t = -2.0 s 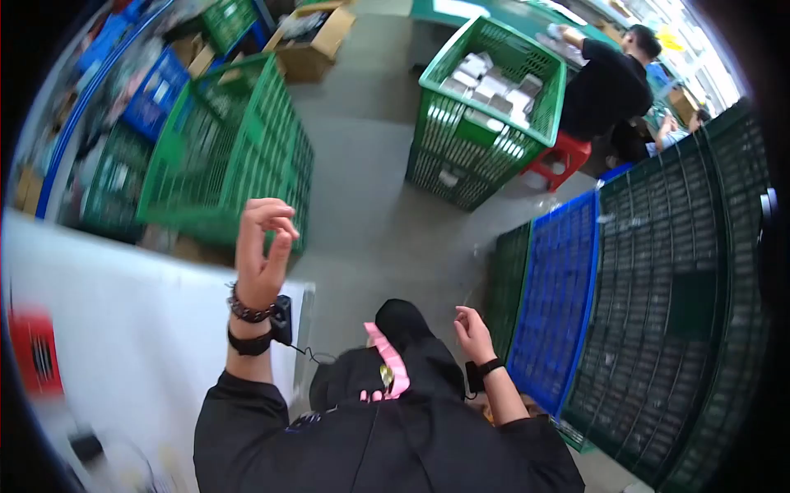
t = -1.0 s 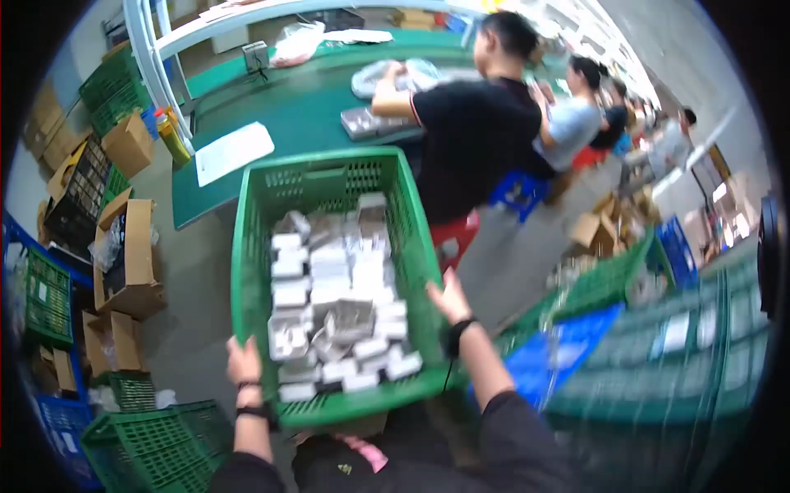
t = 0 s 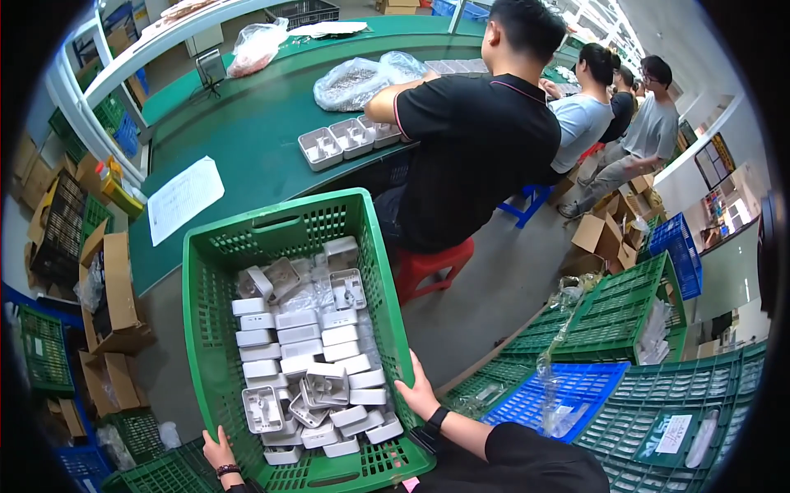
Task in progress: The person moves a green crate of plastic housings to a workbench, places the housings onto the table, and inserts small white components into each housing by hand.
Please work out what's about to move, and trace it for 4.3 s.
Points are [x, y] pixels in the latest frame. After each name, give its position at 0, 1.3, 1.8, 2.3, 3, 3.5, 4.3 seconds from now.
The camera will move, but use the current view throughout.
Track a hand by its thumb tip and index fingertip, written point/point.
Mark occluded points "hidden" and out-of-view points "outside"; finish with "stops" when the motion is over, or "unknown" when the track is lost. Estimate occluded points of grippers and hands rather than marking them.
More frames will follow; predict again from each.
green plastic crate of housings: [302, 345] [292, 363] [310, 317] [300, 330] [284, 347] [287, 329] [272, 368]
left hand: [217, 430]/[212, 432] [289, 488]/outside [370, 382]/[345, 367] [381, 373]/[365, 366] outside outside [322, 488]/outside
right hand: [394, 384]/[409, 351] [494, 351]/[499, 347] [530, 404]/[533, 407] [506, 312]/[507, 313] [349, 242]/[333, 227] [302, 223]/[287, 210] [529, 100]/[546, 83]

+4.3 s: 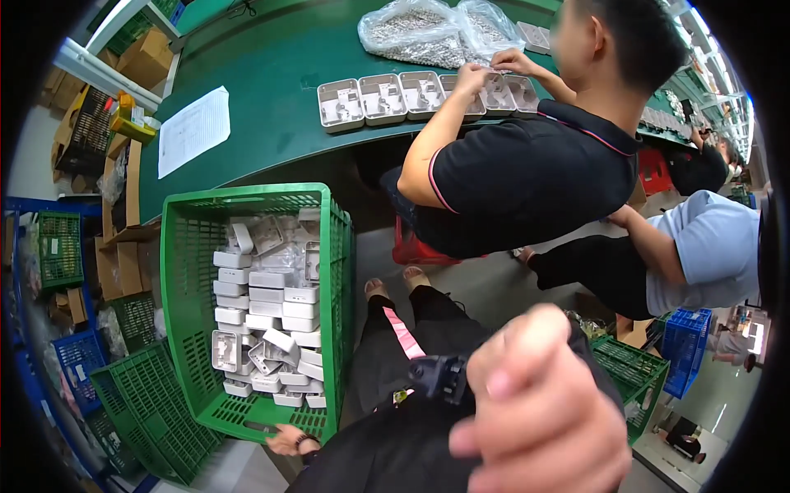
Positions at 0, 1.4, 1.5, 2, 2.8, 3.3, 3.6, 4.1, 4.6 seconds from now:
left hand: [266, 422]/[261, 434] [327, 285]/[302, 271] [336, 285]/[312, 271] [321, 276]/[295, 265] [289, 249]/[266, 238] [326, 263]/[305, 252] [371, 285]/[366, 276] [525, 316]/[524, 313] [590, 263]/[590, 260]
right hand: [459, 464]/[501, 484] [432, 351]/[434, 341] [475, 337]/[480, 331] [465, 345]/[464, 342] [460, 343]/[460, 341] [454, 342]/[453, 339] [472, 335]/[474, 330] [565, 322]/[570, 320] [610, 270]/[613, 266]

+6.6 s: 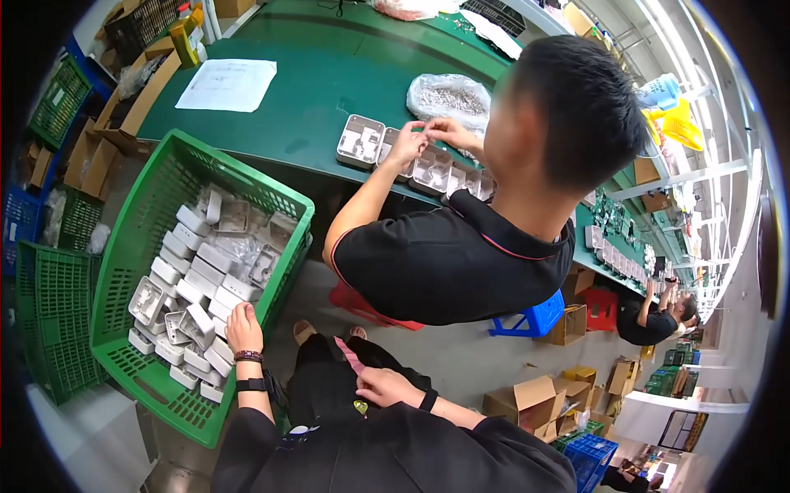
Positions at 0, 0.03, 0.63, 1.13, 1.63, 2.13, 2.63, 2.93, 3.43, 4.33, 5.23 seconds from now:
left hand: [250, 306]/[245, 306] [249, 306]/[246, 307] [254, 303]/[253, 307] [252, 304]/[250, 304] [253, 302]/[251, 301] [254, 302]/[250, 303] [257, 303]/[253, 306] [258, 304]/[253, 309] [256, 305]/[252, 308] [251, 289]/[248, 274] [245, 297]/[238, 285]
right hand: [356, 393]/[364, 386] [357, 392]/[366, 385] [350, 394]/[362, 390] [348, 397]/[358, 393] [359, 395]/[361, 388] [345, 408]/[347, 401] [345, 412]/[345, 405] [342, 414]/[342, 407] [346, 413]/[346, 406] [349, 398]/[352, 393] [335, 401]/[339, 397]

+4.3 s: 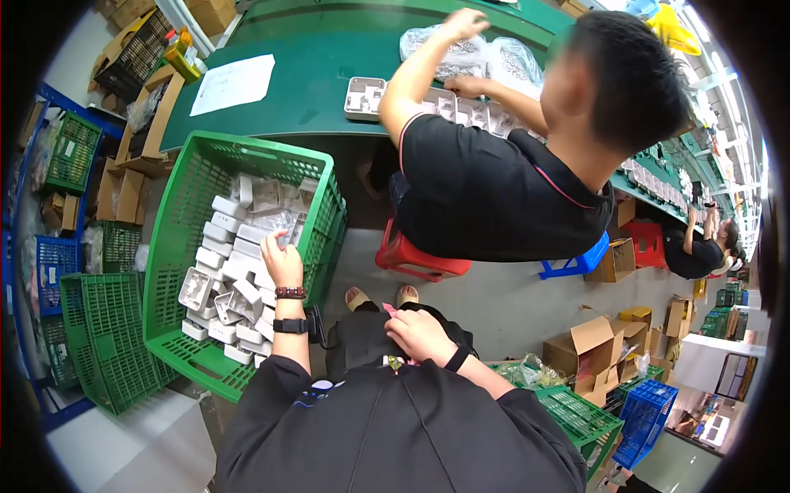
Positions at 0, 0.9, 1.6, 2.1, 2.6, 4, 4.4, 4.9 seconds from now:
left hand: [286, 249]/[281, 235] [284, 261]/[276, 252] [301, 261]/[290, 258] [302, 264]/[290, 261] [300, 265]/[286, 261] [285, 295]/[270, 291] [369, 102]/[365, 92] [293, 258]/[289, 248]
right hand: [390, 338]/[393, 332] [376, 343]/[380, 338] [365, 344]/[368, 338] [362, 341]/[366, 335] [397, 295]/[402, 290] [367, 192]/[361, 195] [478, 147]/[476, 147] [349, 178]/[346, 180]

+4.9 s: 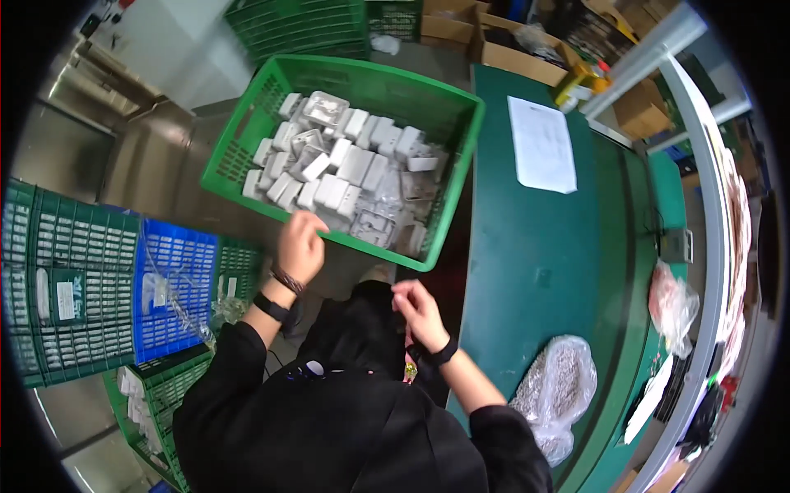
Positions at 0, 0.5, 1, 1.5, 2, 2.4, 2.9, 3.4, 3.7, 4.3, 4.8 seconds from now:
white plastic housing: hidden hidden [318, 212] [319, 213] [316, 199] [480, 202] [506, 346] [512, 310] [514, 301] [507, 355] [507, 355]
white plastic housing: hidden [334, 209] [333, 211] [335, 214] [333, 203] [483, 236] [489, 356] [488, 335] [488, 335] [488, 335] [496, 331]
white plastic housing: hidden [347, 216] [347, 217] [349, 217] [346, 207] [493, 268] [491, 382] [484, 374] [484, 374] [505, 385] [504, 411]
white plastic housing: hidden [359, 223] [361, 224] [366, 221] [364, 213] [498, 303] [486, 402] [462, 442] [474, 440] [472, 456] [472, 456]
left hand: [319, 237]/[327, 233] [313, 214]/[307, 215] [315, 216]/[309, 214] [324, 217]/[312, 220] [326, 202]/[325, 207] [436, 249]/[460, 235] [466, 352]/[482, 341] [482, 308]/[502, 317] [489, 294]/[509, 309] [499, 336]/[525, 333] [484, 370]/[510, 367]
right hand: [401, 293]/[400, 289] [356, 205]/[361, 214] [364, 217]/[357, 217] [365, 213]/[364, 211] [369, 211]/[364, 211] [494, 313]/[507, 295] [482, 405]/[493, 399] [465, 436]/[466, 439] [469, 448]/[477, 456] [495, 383]/[517, 401] [476, 413]/[497, 419]

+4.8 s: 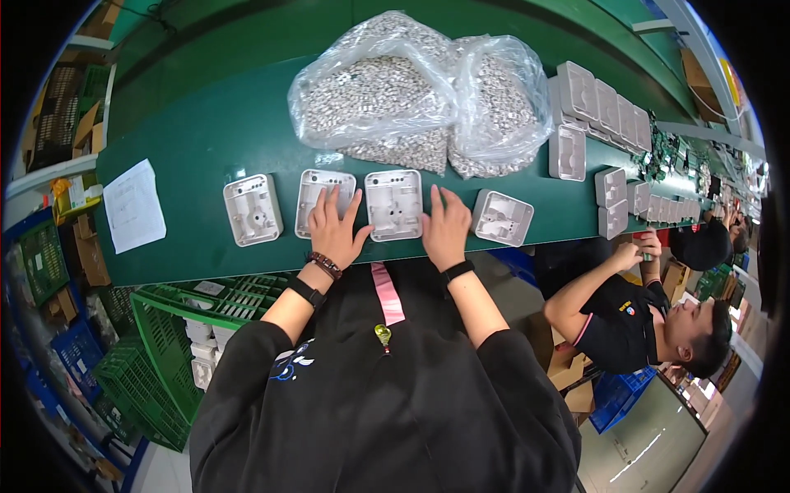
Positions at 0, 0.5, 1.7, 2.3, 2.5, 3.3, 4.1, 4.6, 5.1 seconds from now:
white plastic housing: [325, 203] [341, 218] [383, 218] stops
white plastic housing: [502, 218] [487, 225] [487, 213] stops
white plastic housing: [229, 349] [229, 349] [229, 349] [242, 340] [236, 348] [237, 213] [208, 142] [148, 164] [148, 164]
white plastic housing: [227, 340] [227, 340] [227, 340] [247, 326] [242, 332] [276, 208] [239, 169] [261, 187] [289, 162]
white plastic housing: [225, 330] [225, 330] [225, 330] [233, 323] [226, 330] [285, 206] [237, 194] [221, 273] [227, 235]
left hand: [368, 226]/[359, 191] [372, 227]/[375, 193] [281, 285]/[266, 277] [246, 335]/[256, 331] [242, 340]/[248, 336] [267, 228]/[243, 218] [225, 159]/[223, 137] [215, 278]/[226, 263] [216, 236]/[229, 221]
right hand: [437, 214]/[447, 186] [504, 216]/[496, 193] [309, 317]/[295, 311] [240, 321]/[237, 302] [241, 332]/[231, 308] [274, 216]/[298, 180] [250, 185]/[275, 171] [269, 176]/[293, 158] [289, 193]/[308, 165]

